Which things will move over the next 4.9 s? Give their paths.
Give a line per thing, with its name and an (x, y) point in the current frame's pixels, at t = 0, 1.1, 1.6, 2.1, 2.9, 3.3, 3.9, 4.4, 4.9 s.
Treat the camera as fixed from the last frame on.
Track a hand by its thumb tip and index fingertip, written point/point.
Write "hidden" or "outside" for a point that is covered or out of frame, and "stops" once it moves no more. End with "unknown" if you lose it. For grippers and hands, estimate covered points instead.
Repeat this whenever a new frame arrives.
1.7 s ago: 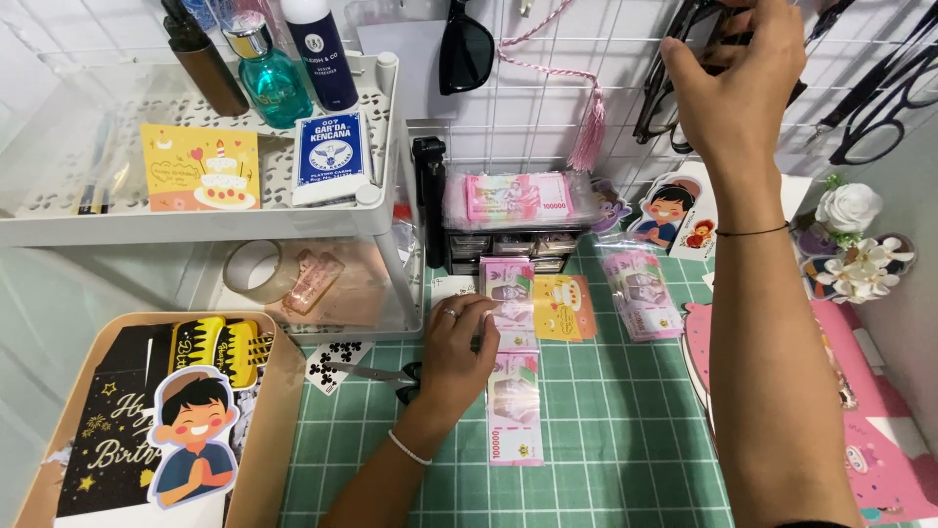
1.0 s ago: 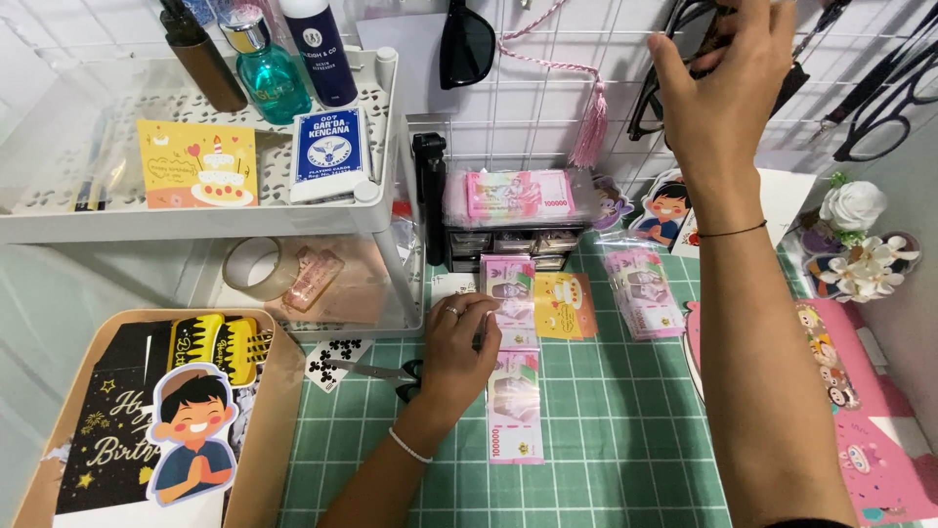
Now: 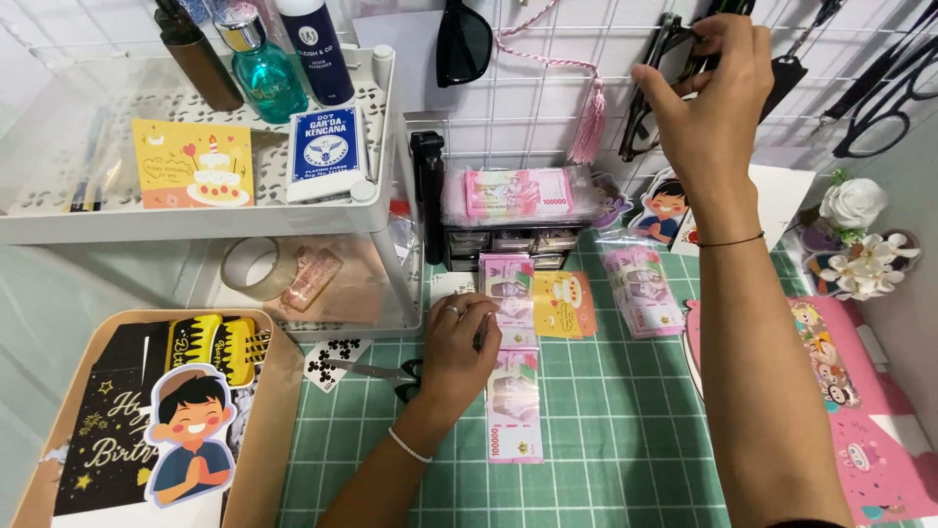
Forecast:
black lanyard with green lettering: (718, 18) (712, 58) (682, 60) (631, 85) (662, 83) (730, 72) (696, 86) (697, 80) (697, 78)
right hand: (639, 65)/(694, 36) (667, 144)/(682, 129) (684, 131)/(722, 96) (591, 163)/(598, 135) (620, 177)/(621, 159) (708, 125)/(725, 114) (663, 148)/(684, 129) (676, 126)/(678, 121) (680, 107)/(664, 106)

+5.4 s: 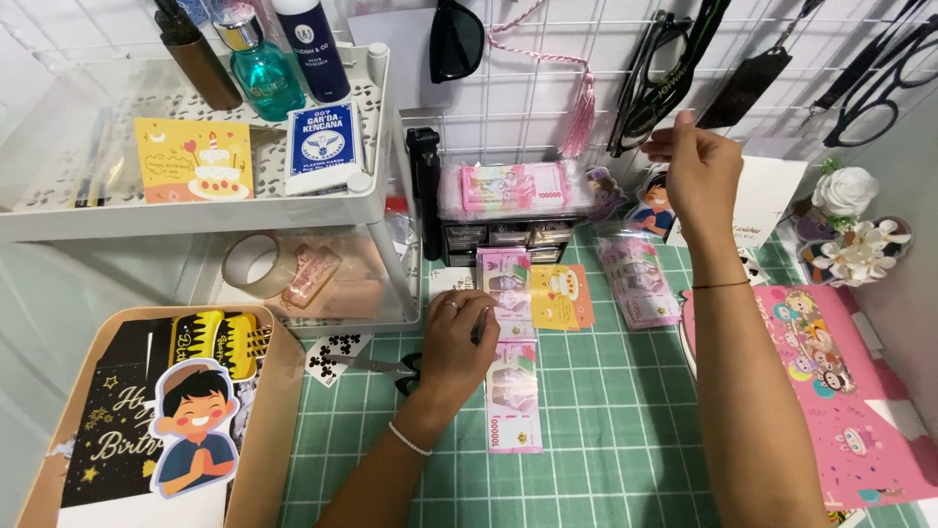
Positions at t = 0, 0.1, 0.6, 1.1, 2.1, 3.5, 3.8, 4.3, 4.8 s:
black-handled scissors: (393, 367) (393, 367) (393, 367) (393, 367) (393, 367) (401, 378) (393, 376) (435, 369) (497, 303)
pink banknote in clear sleeve: (639, 282) (639, 282) (639, 282) (639, 282) (649, 264) (611, 368) stops
left hand: (491, 312)/(494, 307) (490, 312)/(494, 307) (482, 307)/(486, 291) (481, 309)/(483, 293) (365, 331)/(366, 320) (348, 275)/(344, 257) (351, 310)/(340, 296) (335, 316)/(339, 307) (338, 320)/(333, 309)
right hand: (682, 109)/(647, 134) (681, 126)/(657, 151) (631, 263)/(624, 259) (564, 322)/(554, 313) (664, 242)/(686, 264) (416, 385)/(426, 366) (419, 386)/(426, 375) (456, 390)/(468, 391) (533, 320)/(551, 321)

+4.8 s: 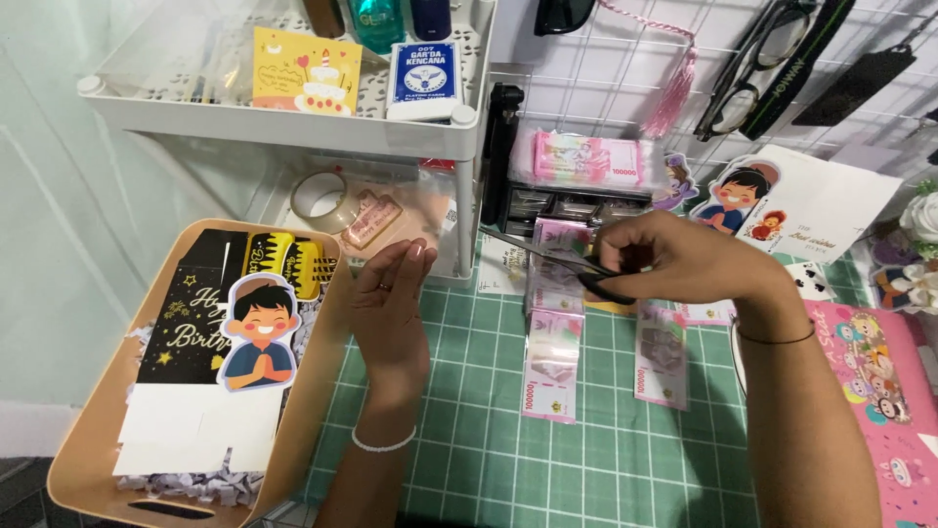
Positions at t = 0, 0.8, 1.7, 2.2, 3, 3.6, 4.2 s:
black-handled scissors: (569, 263) (504, 247) (485, 245) (488, 246) (490, 244) (492, 243) (453, 329)
small piece of clear tape: (422, 246) (426, 246) (425, 247) (425, 247) (428, 246) (434, 269) (417, 292)
left hand: (411, 256)/(407, 244) (418, 256)/(414, 248) (417, 257)/(414, 245) (418, 255)/(415, 245) (417, 256)/(416, 245) (430, 265)/(422, 259) (389, 307)/(400, 290)
right hand: (601, 285)/(619, 290) (539, 270)/(564, 265) (519, 268)/(544, 264) (522, 267)/(545, 264) (524, 265)/(549, 265) (524, 266)/(546, 262) (462, 346)/(479, 344)

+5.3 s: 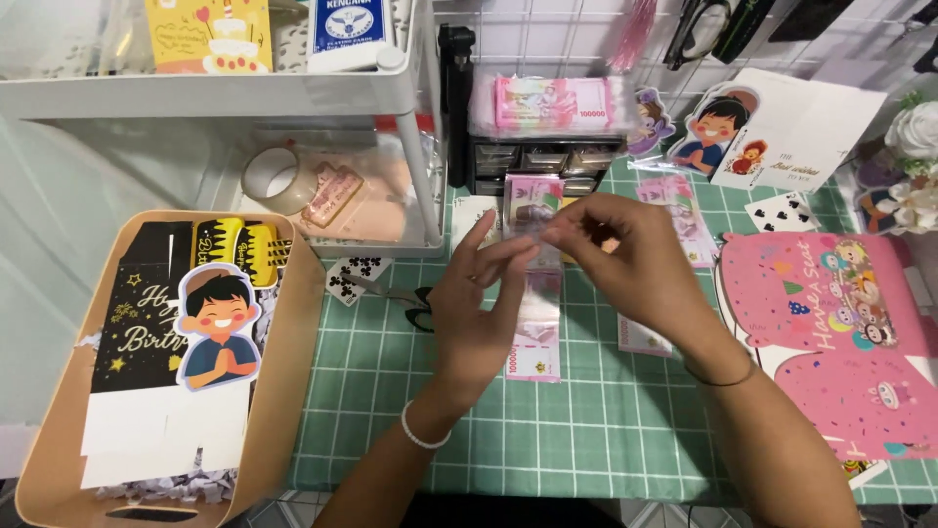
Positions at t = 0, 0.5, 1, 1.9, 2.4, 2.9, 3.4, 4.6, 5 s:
pink banknote in clear sleeve: (642, 331) (642, 331) (655, 307) (530, 230) (518, 233) (511, 265) (506, 267) (496, 268) (499, 271)
small piece of clear tape: (536, 235) (709, 149) (738, 116) (561, 205) (533, 217) (557, 186) (532, 207) (518, 200) (516, 206)
left hand: (519, 263)/(493, 214) (611, 249)/(620, 252) (610, 243)/(623, 226) (528, 210)/(532, 214) (518, 218)/(518, 216) (520, 217)/(521, 213) (512, 216)/(514, 202) (501, 205)/(508, 199) (502, 210)/(509, 205)
right hand: (548, 237)/(549, 232) (724, 149)/(736, 136) (746, 118)/(757, 112) (575, 207)/(580, 145) (545, 217)/(558, 143) (564, 181)/(567, 186) (543, 202)/(540, 194) (530, 198)/(531, 184) (528, 200)/(528, 192)

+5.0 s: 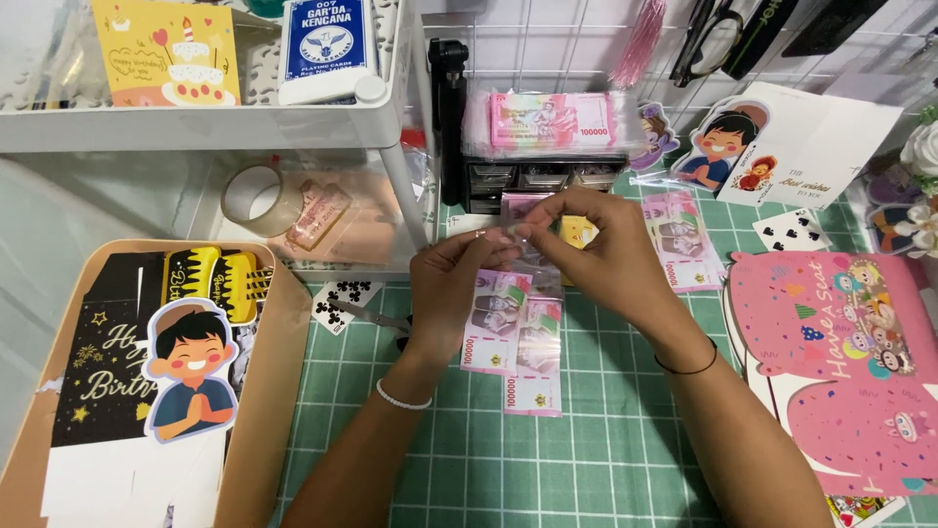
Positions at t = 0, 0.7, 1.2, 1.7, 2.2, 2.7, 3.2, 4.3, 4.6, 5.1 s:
pink banknote in clear sleeve: (495, 320) (498, 320) (497, 320) (497, 320) (496, 320) (494, 318) (502, 315) (531, 319) (539, 334) (534, 350)
left hand: (498, 237)/(505, 229) (496, 239)/(503, 228) (494, 239)/(505, 226) (493, 241)/(506, 225) (489, 239)/(504, 225) (499, 237)/(501, 225) (498, 233)/(503, 222) (525, 259)/(528, 245) (525, 278)/(530, 264) (523, 285)/(527, 267)
right hand: (526, 230)/(526, 222) (523, 233)/(523, 223) (525, 234)/(522, 225) (524, 235)/(525, 226) (527, 236)/(526, 227) (523, 235)/(522, 226) (528, 240)/(541, 186) (579, 275)/(574, 256) (609, 280)/(598, 272) (588, 285)/(575, 285)

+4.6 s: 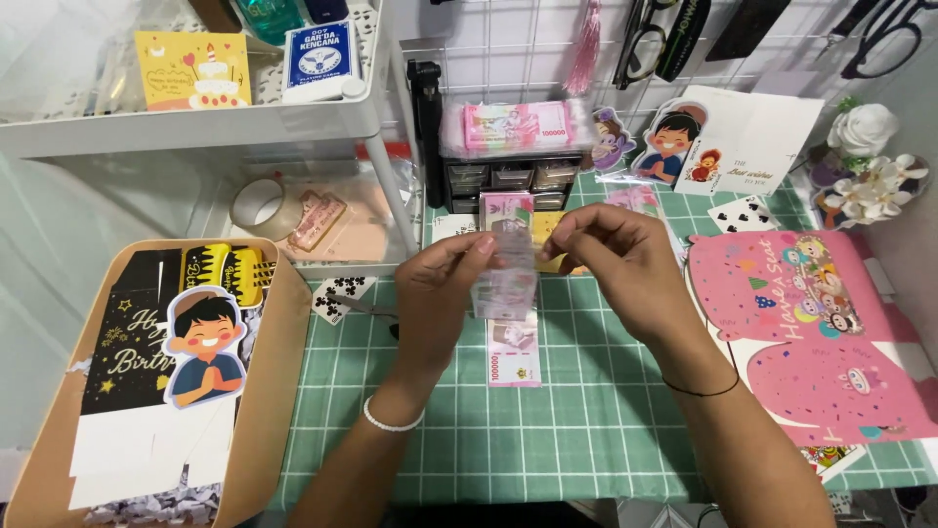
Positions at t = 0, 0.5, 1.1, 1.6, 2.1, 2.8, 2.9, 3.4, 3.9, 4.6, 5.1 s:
left hand: (490, 240)/(496, 233) (489, 246)/(493, 235) (488, 256)/(481, 233) (508, 257)/(509, 216) (514, 247)/(519, 227) (500, 251)/(513, 254) (499, 254)/(514, 259) (492, 253)/(519, 242) (491, 254)/(508, 244) (494, 256)/(510, 228) (496, 264)/(457, 175)
right hand: (560, 239)/(551, 234) (543, 245)/(533, 246) (533, 242)/(524, 248) (528, 243)/(522, 246) (529, 249)/(518, 253) (524, 245)/(513, 254) (523, 247)/(512, 254) (522, 241)/(509, 247) (526, 254)/(519, 206) (514, 244)/(516, 217) (524, 236)/(524, 216)

